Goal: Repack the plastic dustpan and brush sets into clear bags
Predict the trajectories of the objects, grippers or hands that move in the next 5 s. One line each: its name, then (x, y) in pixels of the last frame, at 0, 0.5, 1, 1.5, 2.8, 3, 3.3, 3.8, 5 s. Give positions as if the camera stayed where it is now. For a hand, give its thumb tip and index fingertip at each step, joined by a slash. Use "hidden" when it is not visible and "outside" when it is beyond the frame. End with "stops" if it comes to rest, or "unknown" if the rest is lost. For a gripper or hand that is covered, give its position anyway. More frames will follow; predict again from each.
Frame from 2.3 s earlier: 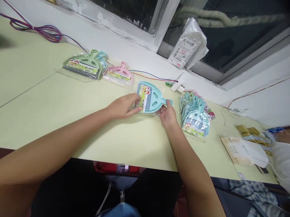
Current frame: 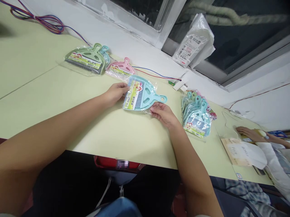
light blue hand brush: (143, 95) (144, 94) (143, 94) (142, 94) (126, 80) (126, 79) (136, 98) (135, 101) (136, 103)
light blue dustpan: (142, 96) (143, 94) (142, 95) (141, 96) (126, 83) (126, 82) (135, 101) (134, 104) (136, 105)
clear plastic bag: (140, 95) (143, 94) (144, 94) (145, 94) (166, 93) stops
green and white paper label: (133, 95) (135, 94) (134, 94) (133, 94) (119, 79) (119, 78) (130, 95) (128, 96) (122, 87)
left hand: (134, 89)/(131, 90) (133, 89)/(132, 89) (133, 85)/(132, 87) (133, 89)/(132, 87) (117, 76)/(114, 74) (118, 76)/(115, 74) (131, 90)/(129, 90) (135, 97)/(131, 89) (122, 89)/(123, 87)
right hand: (151, 108)/(154, 106) (155, 105)/(165, 93) (155, 103)/(164, 95) (156, 103)/(162, 96) (178, 100)/(183, 99) (174, 99)/(186, 91) (154, 104)/(154, 102) (148, 107)/(149, 114) (149, 109)/(150, 114)

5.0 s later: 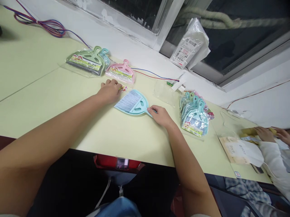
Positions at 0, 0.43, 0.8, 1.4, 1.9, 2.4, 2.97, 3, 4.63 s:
light blue hand brush: (135, 103) (136, 103) (136, 103) (138, 104) (139, 105) (135, 110) (133, 101) (134, 101) (131, 105)
light blue dustpan: (135, 105) (135, 105) (135, 106) (137, 106) (138, 111) (133, 115) (138, 113) (138, 113) (141, 105)
green and white paper label: (121, 88) (122, 88) (122, 88) (121, 88) (116, 92) stops
left hand: (122, 90)/(122, 88) (123, 90)/(122, 88) (122, 90)/(122, 88) (122, 89)/(122, 86) (140, 109)/(142, 108) (137, 111)/(136, 111) (138, 105)/(139, 109) (138, 105)/(139, 109) (136, 103)/(135, 102)
right hand: (148, 109)/(148, 114) (148, 109)/(149, 114) (148, 109)/(148, 113) (153, 106)/(152, 106) (142, 114)/(145, 103) (141, 116)/(143, 117) (144, 115)/(148, 118) (144, 115)/(148, 118) (123, 156)/(120, 159)

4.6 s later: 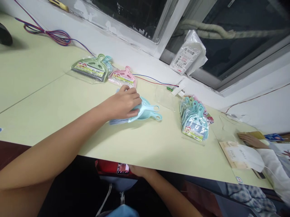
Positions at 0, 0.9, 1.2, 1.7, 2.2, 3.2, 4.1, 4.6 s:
light blue hand brush: (134, 110) (124, 105) (125, 108) (125, 113) (127, 115) (124, 116) stops
light blue dustpan: (144, 111) (149, 126) (152, 130) (156, 132) stops
green and white paper label: (119, 98) (119, 98) (119, 98) (119, 98) (119, 98) (126, 92) (129, 94) (129, 94)
left hand: (139, 109)/(138, 108) (130, 101)/(128, 98) (130, 101)/(127, 99) (131, 106)/(126, 104) (131, 108)/(126, 108) (121, 96)/(124, 94) (126, 97)/(128, 96) (126, 97)/(128, 97)
right hand: (125, 162)/(122, 165) (164, 121)/(155, 114) (160, 115)/(157, 108) (158, 117)/(153, 110) (157, 117)/(153, 109) (157, 117)/(153, 110) (156, 117)/(156, 107) (156, 116)/(156, 107)

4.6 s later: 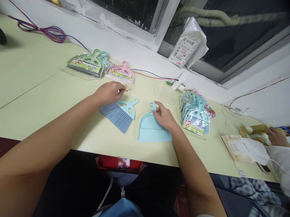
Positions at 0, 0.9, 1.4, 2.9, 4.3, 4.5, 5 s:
green and white paper label: (126, 89) (123, 88) (123, 88) (117, 88) stops
left hand: (123, 92)/(125, 92) (120, 94)/(121, 93) (118, 92)/(120, 88) (117, 91)/(118, 94) (127, 94)/(119, 97) (131, 102)/(128, 102) (125, 105)/(127, 105)
right hand: (154, 111)/(154, 102) (154, 111)/(154, 103) (154, 111)/(154, 102) (170, 111)/(170, 110) (158, 109)/(158, 104) (155, 110)/(154, 108) (155, 110)/(155, 108)

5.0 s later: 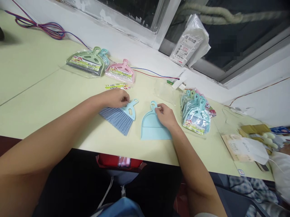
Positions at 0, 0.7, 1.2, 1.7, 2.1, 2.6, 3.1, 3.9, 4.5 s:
light blue hand brush: (122, 114) (122, 110) (130, 102) (146, 118) (147, 122) (147, 123) (147, 122) (144, 121) (145, 121)
light blue dustpan: (156, 125) (156, 125) (147, 128) (145, 131) (145, 131) (145, 131) (145, 127) stops
left hand: (125, 104)/(128, 104) (126, 98)/(127, 98) (131, 89)/(129, 89) (147, 105)/(145, 104) (142, 113)/(143, 112) (142, 112)/(143, 115) (143, 110)/(143, 111) stops
right hand: (156, 109)/(155, 107) (156, 109)/(156, 106) (152, 107)/(151, 107) (154, 109)/(153, 113) (153, 113)/(152, 116) (152, 114)/(152, 117) (153, 112)/(153, 115) (151, 113)/(154, 112) (149, 113)/(150, 113)

